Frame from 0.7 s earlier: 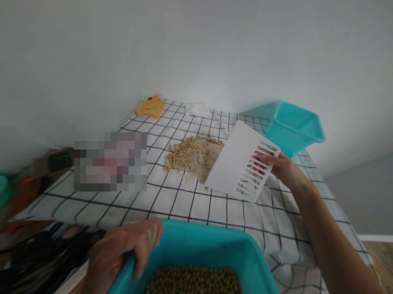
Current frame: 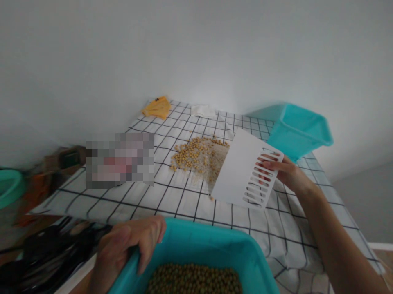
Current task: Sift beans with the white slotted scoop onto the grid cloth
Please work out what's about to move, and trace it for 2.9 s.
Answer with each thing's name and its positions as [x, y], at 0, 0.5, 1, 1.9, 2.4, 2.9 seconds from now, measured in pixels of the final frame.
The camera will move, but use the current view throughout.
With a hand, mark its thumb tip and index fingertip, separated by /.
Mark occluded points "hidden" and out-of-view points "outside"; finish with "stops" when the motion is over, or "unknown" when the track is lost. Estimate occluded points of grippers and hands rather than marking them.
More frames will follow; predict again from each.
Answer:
white slotted scoop: [246, 169] [241, 177] [251, 187] [257, 148] [256, 149] [246, 142]
teal plastic bin containing beans: [194, 261] [193, 263] [193, 263] [187, 263] [167, 254] [157, 251]
left hand: [134, 226]/[141, 274] [136, 224]/[139, 275] [132, 226]/[139, 275] [126, 220]/[134, 274] [99, 211]/[108, 270] [88, 218]/[105, 277]
right hand: [260, 165]/[255, 162] [256, 174]/[252, 172] [267, 173]/[265, 173] [273, 145]/[269, 147] [267, 149]/[268, 147] [258, 135]/[259, 136]

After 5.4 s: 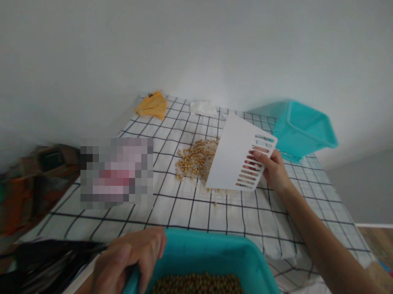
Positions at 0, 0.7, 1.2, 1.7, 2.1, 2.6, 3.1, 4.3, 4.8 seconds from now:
white slotted scoop: [240, 155] [238, 161] [237, 162] [243, 163] [247, 163] [251, 161] [252, 167] [246, 170] [229, 191]
teal plastic bin containing beans: hidden [199, 270] [199, 271] [199, 273] [199, 275] stops
right hand: [251, 153]/[250, 155] [249, 158]/[249, 159] [248, 159]/[247, 160] [251, 157]/[252, 158] [256, 153]/[256, 155] [263, 146]/[259, 145] [264, 144]/[263, 146] [260, 148]/[261, 151] [243, 175]/[245, 180]

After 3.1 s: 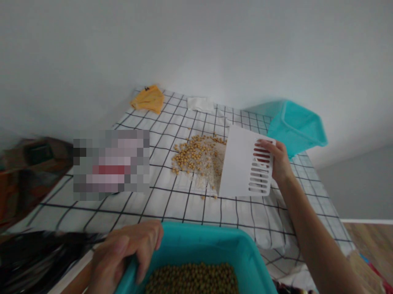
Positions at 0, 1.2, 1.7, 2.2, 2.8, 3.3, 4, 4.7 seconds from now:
white slotted scoop: [247, 163] [241, 165] [224, 186] [223, 173] [215, 184] [230, 159] [222, 171] [223, 183]
teal plastic bin containing beans: [193, 262] [194, 266] [193, 264] [193, 269] [190, 271] [191, 275] [193, 273] [194, 267]
right hand: [259, 141]/[258, 143] [254, 144]/[256, 148] [238, 170]/[240, 174] [241, 160]/[243, 166] [234, 169]/[233, 173] [250, 148]/[251, 153] [241, 156]/[242, 162] [243, 161]/[241, 165]

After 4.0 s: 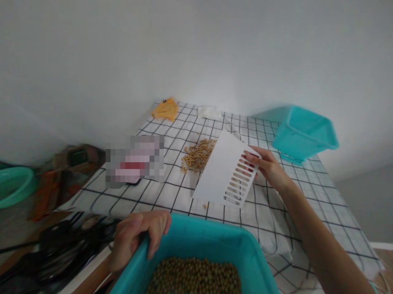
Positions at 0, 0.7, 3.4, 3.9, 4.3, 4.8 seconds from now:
white slotted scoop: [226, 171] [227, 182] [243, 162] [231, 172] [228, 184] [232, 178]
teal plastic bin containing beans: [195, 259] [196, 253] [200, 247] stops
right hand: [244, 156]/[246, 163] [245, 161]/[244, 166] [262, 138]/[256, 146] [247, 146]/[243, 153] [241, 164]/[246, 174] [255, 158]/[257, 169]

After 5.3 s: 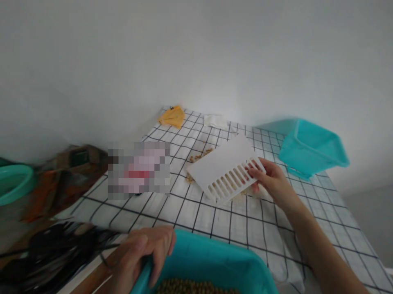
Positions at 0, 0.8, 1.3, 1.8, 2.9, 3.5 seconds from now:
white slotted scoop: [226, 170] [238, 167] [244, 164] [243, 163] [233, 169] [225, 174]
teal plastic bin containing beans: [203, 269] [204, 265] [204, 267] hidden [174, 267] [167, 267]
right hand: [246, 170]/[247, 174] [256, 166]/[257, 167] [263, 162]/[264, 164] [265, 160]/[259, 160] [256, 167]/[250, 166] [248, 172]/[243, 173]

